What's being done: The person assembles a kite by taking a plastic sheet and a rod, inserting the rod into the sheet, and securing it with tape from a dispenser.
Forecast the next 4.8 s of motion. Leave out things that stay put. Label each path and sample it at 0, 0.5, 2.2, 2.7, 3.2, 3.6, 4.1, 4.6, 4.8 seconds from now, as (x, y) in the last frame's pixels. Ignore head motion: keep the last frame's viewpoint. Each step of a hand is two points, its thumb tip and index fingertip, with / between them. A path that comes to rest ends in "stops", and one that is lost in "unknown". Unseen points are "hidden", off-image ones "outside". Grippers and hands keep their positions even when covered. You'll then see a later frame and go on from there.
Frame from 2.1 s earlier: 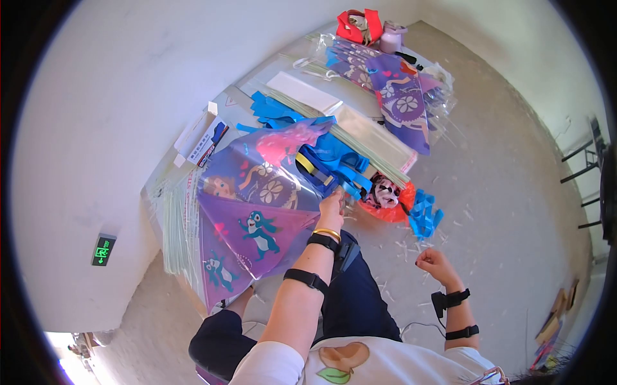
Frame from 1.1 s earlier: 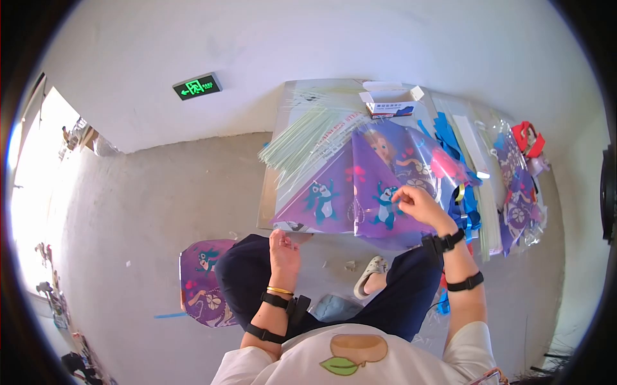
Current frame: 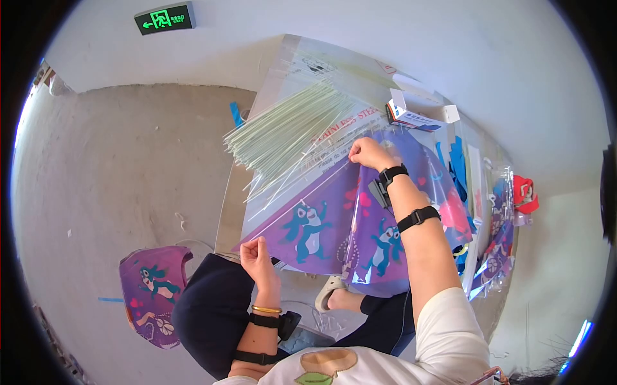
right hand: (351, 159)/(352, 157) (351, 159)/(351, 157) (347, 160)/(348, 156) (350, 153)/(352, 151) (326, 199)/(313, 194) (342, 188)/(327, 182) (334, 193)/(323, 189) (294, 230)/(277, 223) (294, 231)/(278, 224)

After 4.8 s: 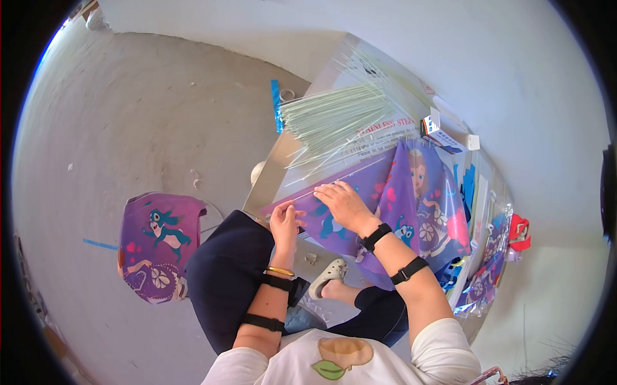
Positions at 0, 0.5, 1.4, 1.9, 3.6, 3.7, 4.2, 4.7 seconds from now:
left hand: (290, 205)/(293, 202) (298, 234)/(277, 205) (299, 229)/(288, 201) (305, 231)/(296, 205) (339, 327)/(340, 317) stops
right hand: (331, 203)/(318, 194) (325, 205)/(314, 195) (354, 259)/(347, 250) (427, 284)/(430, 279) (449, 288)/(447, 286) (451, 293)/(446, 291) (451, 289)/(443, 284) (448, 294)/(446, 291)

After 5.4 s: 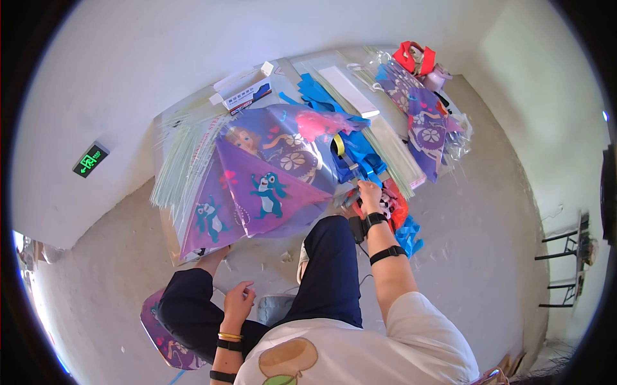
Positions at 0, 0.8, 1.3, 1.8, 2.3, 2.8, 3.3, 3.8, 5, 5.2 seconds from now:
thin white kite rod: (198, 197) (198, 197) (198, 197) (198, 197) (198, 197) (196, 208) (189, 213) (188, 214) (181, 215) (181, 215)
short clear tape piece: (358, 179) (211, 242) (178, 250) (176, 250) (183, 245) (182, 249) (177, 253) (176, 256) hidden hidden
left hand: (254, 291)/(252, 284) (217, 272)/(210, 263) (207, 267)/(191, 255) (208, 265)/(191, 254) (206, 264)/(188, 254) (193, 264)/(174, 256) (196, 266)/(177, 254) (194, 268)/(178, 254) (201, 267)/(183, 253) (201, 267)/(183, 253)
right hand: (358, 180)/(359, 182) (209, 241)/(211, 238) (175, 248)/(177, 248) (176, 248)/(177, 249) (182, 243)/(184, 242) (181, 247)/(183, 246) (175, 252)/(179, 250) (172, 253)/(179, 254) (176, 249)/(178, 249) (178, 247)/(180, 247)

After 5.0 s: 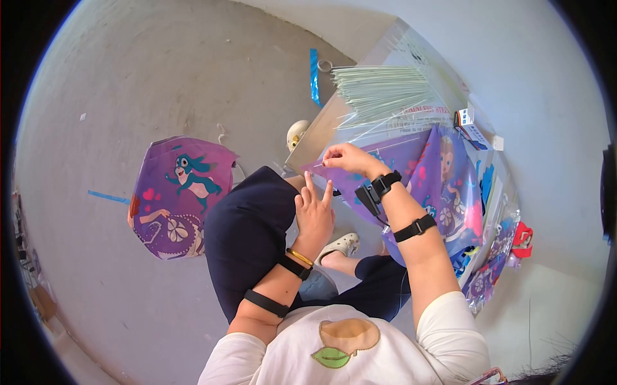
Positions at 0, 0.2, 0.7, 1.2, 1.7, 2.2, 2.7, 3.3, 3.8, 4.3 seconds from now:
left hand: (328, 212)/(331, 182) (328, 212)/(330, 181) (329, 209)/(331, 178) (326, 202)/(326, 173) (325, 202)/(327, 175) (322, 201)/(319, 168) (322, 204)/(311, 171) (320, 208)/(310, 179) (319, 203)/(317, 174) (345, 200)/(341, 167)
right hand: (325, 164)/(324, 165) (326, 163)/(325, 164) (328, 162)/(329, 162) (328, 162)/(332, 163) (346, 160)/(352, 157) (344, 182)/(331, 166) (334, 182)/(322, 167) (324, 180)/(313, 168) (401, 234)/(400, 223) (429, 277)/(431, 273)

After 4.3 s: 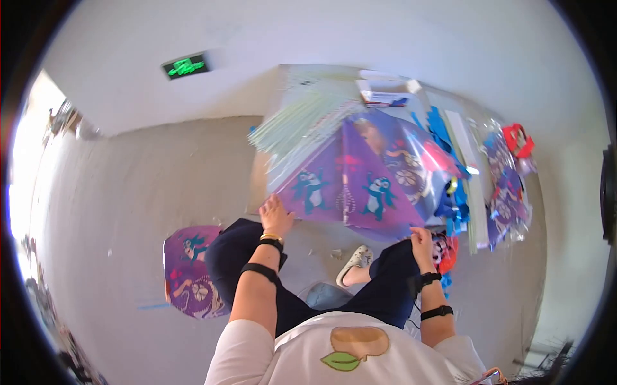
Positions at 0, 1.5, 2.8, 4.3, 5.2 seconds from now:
short clear tape piece: hidden (454, 209) (454, 208) hidden (294, 177)
left hand: (293, 214)/(275, 194) (327, 266)/(325, 244) (326, 272)/(323, 250) (328, 261)/(323, 241) (298, 200)/(289, 179)
right hand: (415, 234)/(414, 229) (457, 212)/(456, 215) (456, 205)/(462, 202) (450, 227)/(456, 228) (299, 174)/(302, 169)

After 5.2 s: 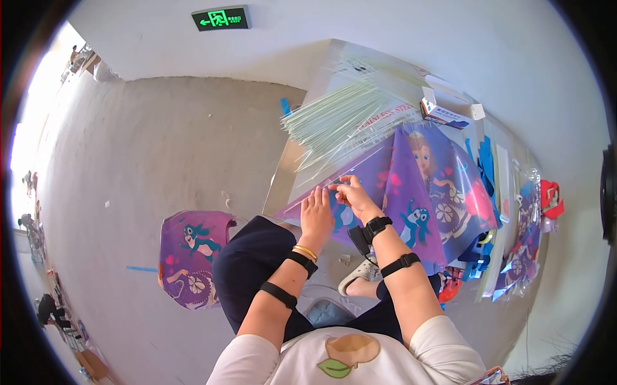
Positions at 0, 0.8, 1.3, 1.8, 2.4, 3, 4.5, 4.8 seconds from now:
short clear tape piece: (330, 187) (331, 185) (356, 180) (346, 177) (347, 174) hidden hidden hidden
left hand: (328, 216)/(324, 189) (325, 200)/(323, 183) (326, 201)/(326, 182) (323, 196)/(327, 175) (336, 185)/(347, 168) (338, 187)/(351, 170) (288, 219)/(275, 210) (287, 216)/(275, 213)
right hand: (337, 186)/(341, 178) (336, 186)/(339, 179) (353, 191)/(356, 183) (356, 175)/(348, 175) (350, 173)/(346, 178) (375, 243)/(367, 237) (404, 304)/(399, 301) (398, 306)/(393, 303)

